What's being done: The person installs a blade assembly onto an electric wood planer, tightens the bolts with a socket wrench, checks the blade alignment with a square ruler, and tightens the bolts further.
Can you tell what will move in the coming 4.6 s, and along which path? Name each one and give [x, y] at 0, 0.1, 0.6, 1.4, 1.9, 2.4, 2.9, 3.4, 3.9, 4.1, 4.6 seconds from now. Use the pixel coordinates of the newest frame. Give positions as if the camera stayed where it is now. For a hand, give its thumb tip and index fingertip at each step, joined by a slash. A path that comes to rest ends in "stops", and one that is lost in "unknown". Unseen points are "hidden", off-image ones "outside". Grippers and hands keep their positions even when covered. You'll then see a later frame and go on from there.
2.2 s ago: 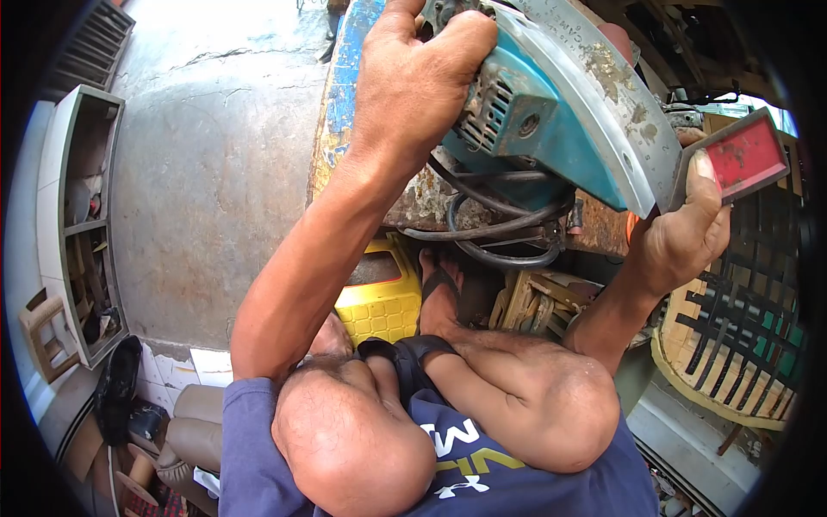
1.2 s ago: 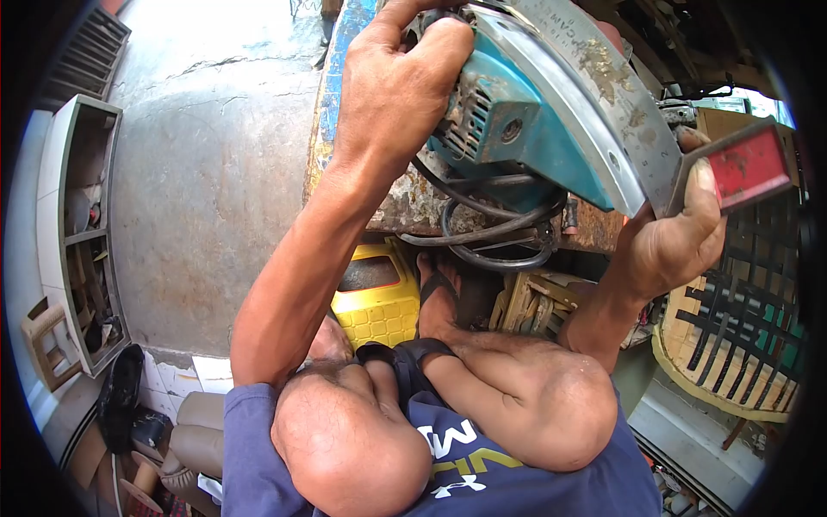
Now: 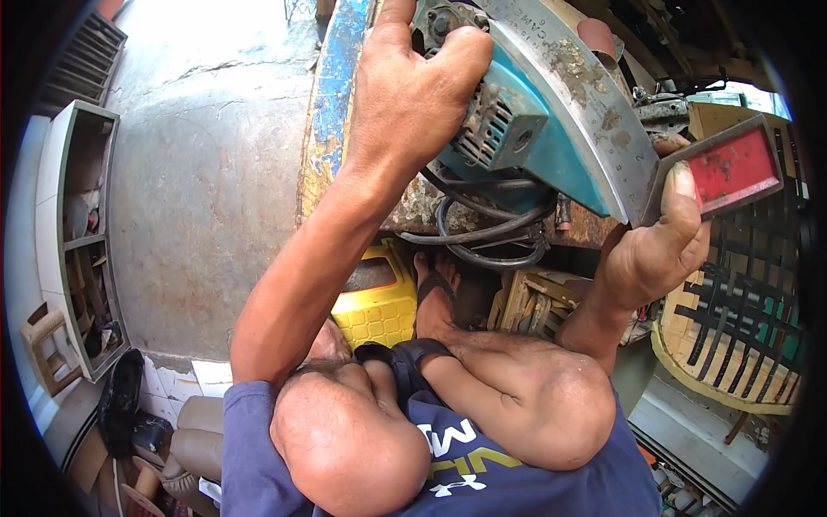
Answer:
teal electric wood planer: [527, 123] [525, 122] [528, 118] [522, 107] [528, 111] [481, 116] [491, 129] [495, 135] [508, 142] [516, 145] [502, 138]
steel square ruler with red handle: [618, 129] [615, 131] [617, 128] [629, 126] [624, 128] [583, 110] [541, 54] stops
black T-handle socket wrench: hidden hidden hidden hidden hidden [572, 38] [572, 38] [572, 38] [572, 38] [572, 38] [544, 66]
left hand: [475, 37]/outside [473, 38]/outside [470, 40]/[404, 1] [465, 38]/[400, 4] [479, 37]/[424, 10] [410, 83]/[382, 9] [437, 103]/[413, 13] [449, 107]/[429, 21] [500, 74]/[444, 22] [502, 80]/[452, 26] [476, 70]/[440, 24]
right hand: [686, 174]/[663, 130] [684, 174]/[661, 132] [681, 174]/[661, 135] [689, 171]/[667, 139] [683, 163]/[664, 136] [598, 133]/[611, 112] [579, 90]/[573, 64] [554, 58]/[515, 53] [568, 69]/[519, 57] [580, 79]/[543, 63] [539, 91]/[535, 85]

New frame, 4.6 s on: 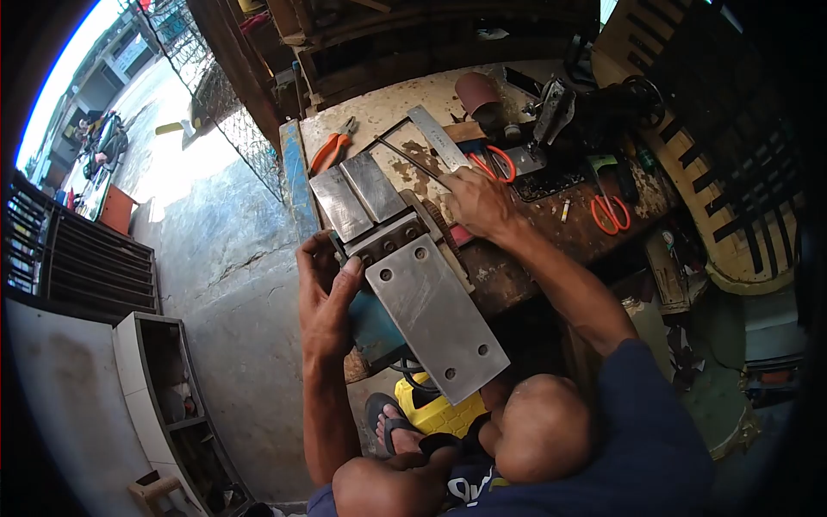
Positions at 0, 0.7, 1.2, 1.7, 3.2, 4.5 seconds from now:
black T-handle socket wrench: [433, 174] [511, 52] [526, 174] [507, 177] [413, 300] [240, 355]
left hand: [353, 261]/[331, 232] [353, 246]/[328, 226] [364, 244]/[322, 205] [367, 245]/[325, 202] [372, 242]/[327, 201] [365, 245]/[333, 201]
right hand: [447, 191]/[445, 186] [493, 71]/[486, 61] [483, 199]/[477, 170] [463, 202]/[471, 178] [482, 230]/[472, 205] [429, 240]/[420, 210]

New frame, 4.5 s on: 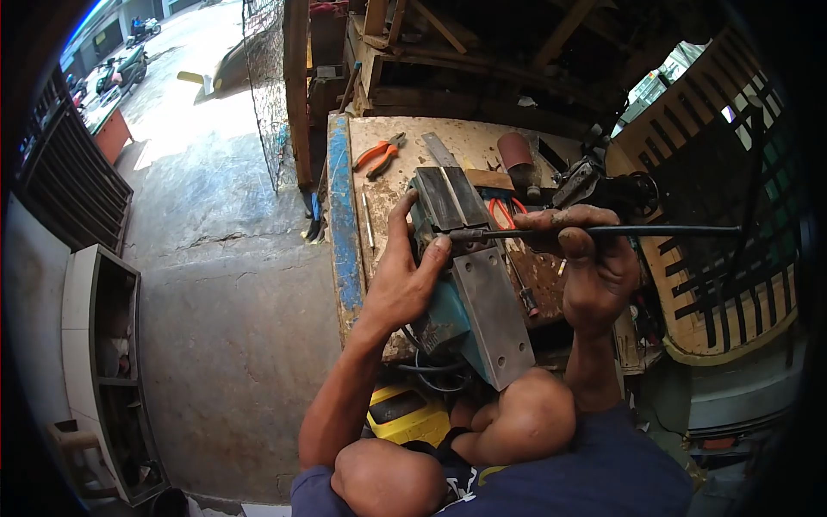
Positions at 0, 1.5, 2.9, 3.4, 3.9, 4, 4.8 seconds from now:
steel square ruler with red handle: [445, 158] [445, 158] [445, 158] [499, 206] [572, 219] [616, 230] [591, 254]
black T-handle socket wrench: [614, 231] [626, 254] [509, 205] [497, 208] stops
left hand: [445, 240]/[412, 196] [447, 251]/[429, 199] [432, 260]/[398, 199] [447, 249]/[413, 194] [450, 250]/[410, 197] [453, 249]/[414, 196] [423, 226]/[389, 189]
right hand: [563, 237]/[557, 217] [582, 245]/[575, 236] [521, 228]/[520, 209] [491, 250]/[478, 224] [532, 210]/[525, 204] [548, 237]/[547, 227] [542, 274]/[554, 257]

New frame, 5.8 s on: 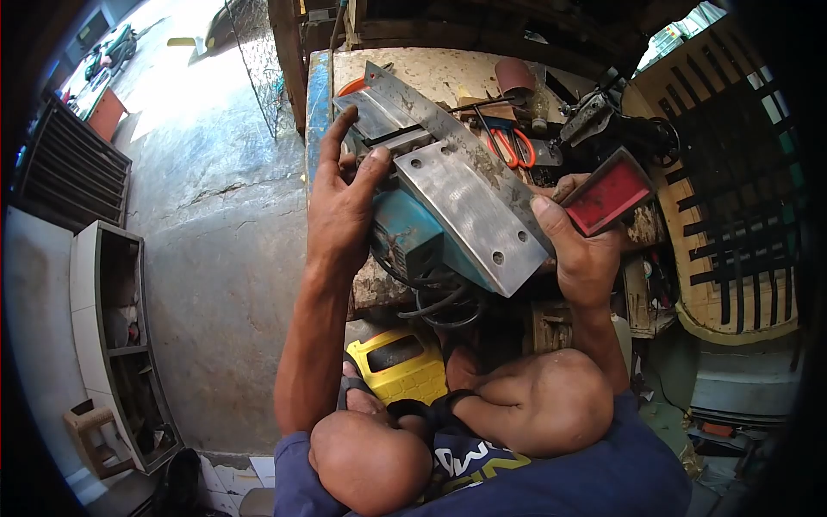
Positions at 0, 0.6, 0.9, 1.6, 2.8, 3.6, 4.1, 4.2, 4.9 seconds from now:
steel square ruler with red handle: [494, 168] [488, 167] [482, 167] [486, 156] [440, 158] [433, 161] stops

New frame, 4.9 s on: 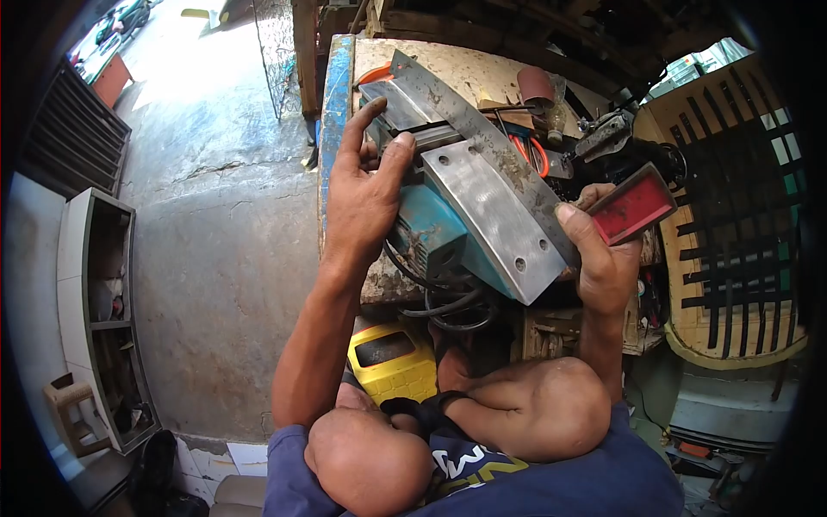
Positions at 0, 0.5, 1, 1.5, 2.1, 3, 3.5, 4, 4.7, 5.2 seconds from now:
steel square ruler with red handle: [519, 171] [513, 167] [511, 166] [510, 168] [513, 168] [507, 169] [508, 169] [507, 167] [503, 169] [542, 148]
left hand: [409, 138]/[382, 106] [401, 136]/[380, 108] [404, 137]/[379, 110] [401, 143]/[374, 111] [401, 141]/[374, 112] [397, 138]/[367, 115] [404, 150]/[372, 114] [398, 140]/[372, 114] [385, 136]/[365, 116] [389, 139]/[366, 121]
right hand: [567, 214]/[580, 198] [563, 203]/[579, 193] [563, 205]/[578, 195] [562, 207]/[578, 198] [563, 208]/[578, 195] [562, 211]/[578, 200] [561, 214]/[577, 202] [562, 215]/[578, 200] [557, 210]/[573, 202] [572, 182]/[581, 177]

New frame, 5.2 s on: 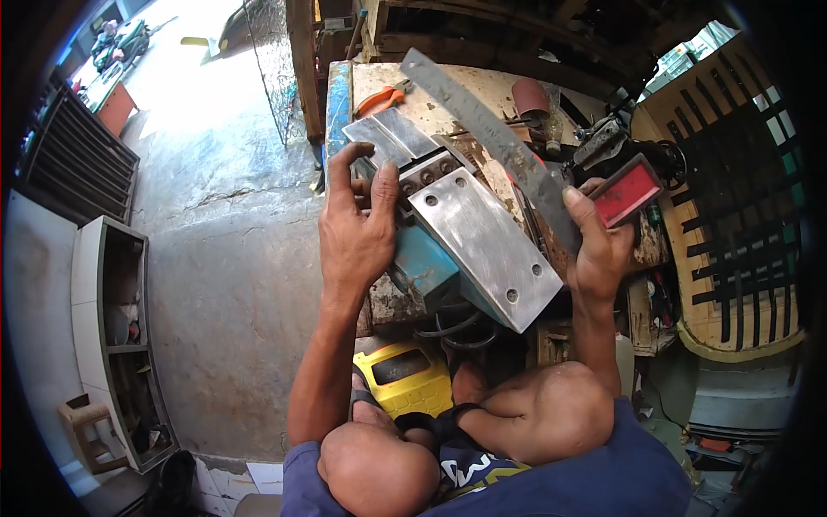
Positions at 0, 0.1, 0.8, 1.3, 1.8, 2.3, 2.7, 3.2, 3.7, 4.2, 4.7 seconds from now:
teal electric wood planer: [446, 226] [445, 223] [449, 231] [448, 232] [452, 239] [454, 239] [456, 237] [462, 242] [466, 241] [465, 244] [458, 234]
steel square ruler with red handle: [530, 168] [536, 158] [507, 201] stops
black T-handle socket wrench: [522, 207] [522, 207] [522, 207] [565, 149] [720, 74] [709, 34] [669, 17] [667, 75] hidden hidden [593, 47]
left hand: [388, 170]/[365, 152] [390, 172]/[366, 154] [408, 183]/[382, 146] [412, 198]/[378, 152] [422, 204]/[387, 154] [426, 204]/[387, 151] [427, 204]/[394, 152] [470, 188]/[469, 165] [476, 191]/[473, 164] [470, 188]/[468, 162] [432, 189]/[362, 130]
right hand: [565, 197]/[574, 190] [561, 181]/[566, 178] [534, 206]/[535, 182] [551, 184]/[553, 178] [624, 81]/[579, 78] [607, 112]/[546, 145] [567, 97]/[517, 122] [582, 121]/[525, 111] [724, 58]/[654, 32] unknown

